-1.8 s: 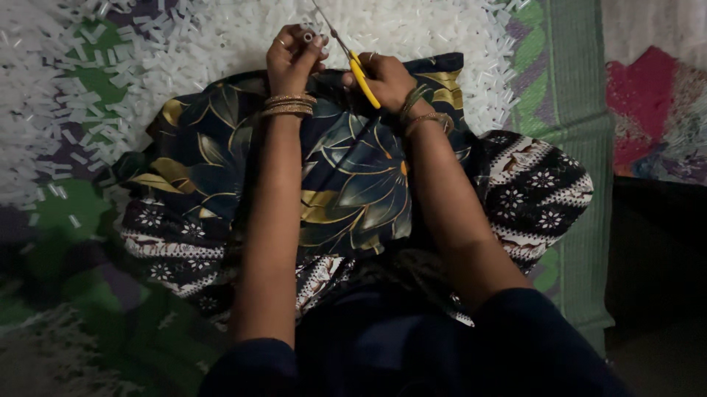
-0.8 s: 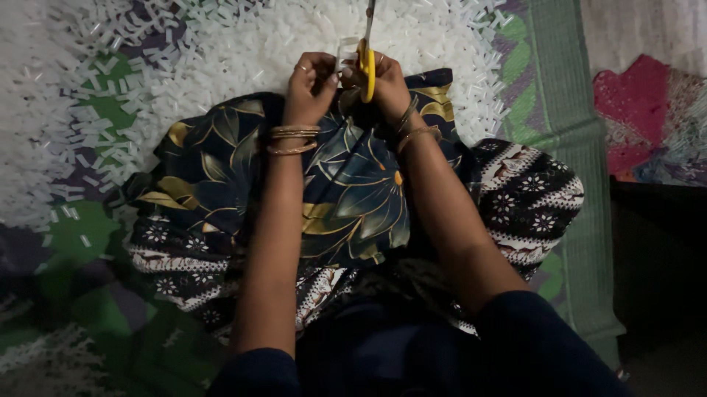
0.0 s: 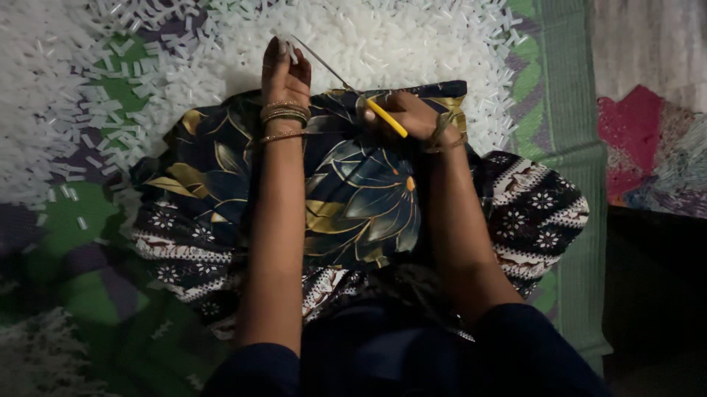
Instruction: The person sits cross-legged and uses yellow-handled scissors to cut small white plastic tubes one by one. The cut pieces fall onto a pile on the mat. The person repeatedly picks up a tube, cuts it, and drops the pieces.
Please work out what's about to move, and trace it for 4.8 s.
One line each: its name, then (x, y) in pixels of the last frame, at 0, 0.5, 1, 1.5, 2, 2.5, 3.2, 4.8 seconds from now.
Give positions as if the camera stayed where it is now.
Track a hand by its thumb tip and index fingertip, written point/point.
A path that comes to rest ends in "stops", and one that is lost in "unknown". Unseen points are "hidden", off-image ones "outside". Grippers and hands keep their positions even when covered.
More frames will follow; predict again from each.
yellow-handled scissors: (358, 95) (350, 93) (350, 89) (352, 87) (352, 85) (351, 83) (360, 82) (369, 66)
small bunch of white plastic tubes: (289, 50) (305, 56) (314, 60) (317, 57) (319, 58) (319, 56) (326, 64) hidden
left hand: (285, 51)/(276, 40) (302, 52)/(295, 46) (311, 54)/(304, 46) (313, 56)/(310, 49) (316, 57)/(311, 49) (316, 57)/(311, 52) (326, 65)/(320, 57) outside
right hand: (367, 118)/(368, 122) (350, 116)/(360, 107) (349, 113)/(356, 107) (351, 113)/(355, 105) (348, 109)/(358, 101) (357, 104)/(361, 93) (356, 106)/(370, 91) (364, 91)/(380, 93)

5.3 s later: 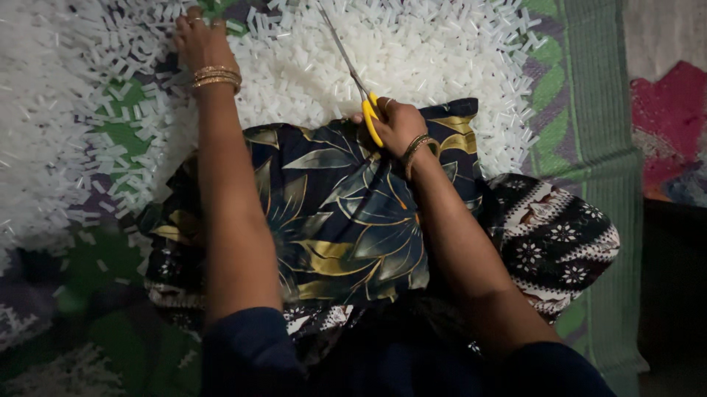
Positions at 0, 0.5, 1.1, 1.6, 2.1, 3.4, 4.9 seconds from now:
yellow-handled scissors: (361, 92) (363, 82) (347, 114) (356, 142) (341, 133) (343, 126) (352, 115)
small bunch of white plastic tubes: hidden (305, 85) (286, 89) (278, 81) (286, 85) (297, 83) (301, 86)
left hand: (223, 40)/(215, 21) (313, 86)/(305, 72) (276, 87)/(272, 68) (262, 80)/(262, 66) (280, 84)/(275, 69) (293, 86)/(289, 70) (303, 91)/(301, 73)
right hand: (368, 115)/(379, 112) (356, 116)/(359, 110) (351, 135)/(350, 140) (365, 157)/(379, 170) (348, 157)/(354, 151) (345, 152)/(354, 141) (360, 133)/(365, 125)

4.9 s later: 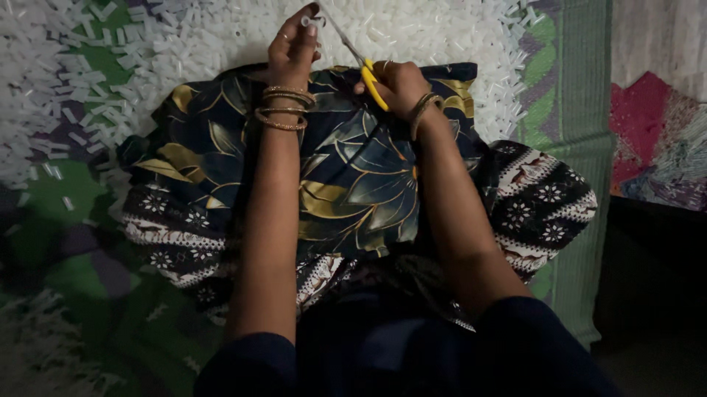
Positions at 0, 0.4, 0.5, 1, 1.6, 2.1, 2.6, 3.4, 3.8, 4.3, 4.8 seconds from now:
yellow-handled scissors: (361, 62) (351, 64) (349, 61) (384, 34) (372, 62) (371, 85) (358, 71) (357, 63) (360, 64) (363, 59) (368, 48)
small bunch of white plastic tubes: (312, 23) (326, 54) (328, 52) (359, 46) (311, 37) (299, 30) (318, 33) (320, 30) (322, 28) (328, 34) hidden
left hand: (314, 28)/(313, 10) (354, 56)/(347, 32) (351, 57)/(347, 29) (353, 54)/(348, 44) (308, 32)/(301, 34) (299, 25)/(292, 23) (319, 34)/(311, 30) (324, 34)/(316, 31) (325, 35)/(318, 31) (331, 39)/(324, 34) (248, 47)/(256, 37)
right hand: (368, 80)/(372, 75) (362, 79)/(367, 53) (365, 79)/(369, 59) (366, 54)/(367, 43) (372, 82)/(379, 73) (373, 106)/(383, 104) (356, 97)/(369, 84) (353, 92)/(369, 79) (358, 88)/(372, 81) (358, 85)/(374, 77) (365, 70)/(370, 74)

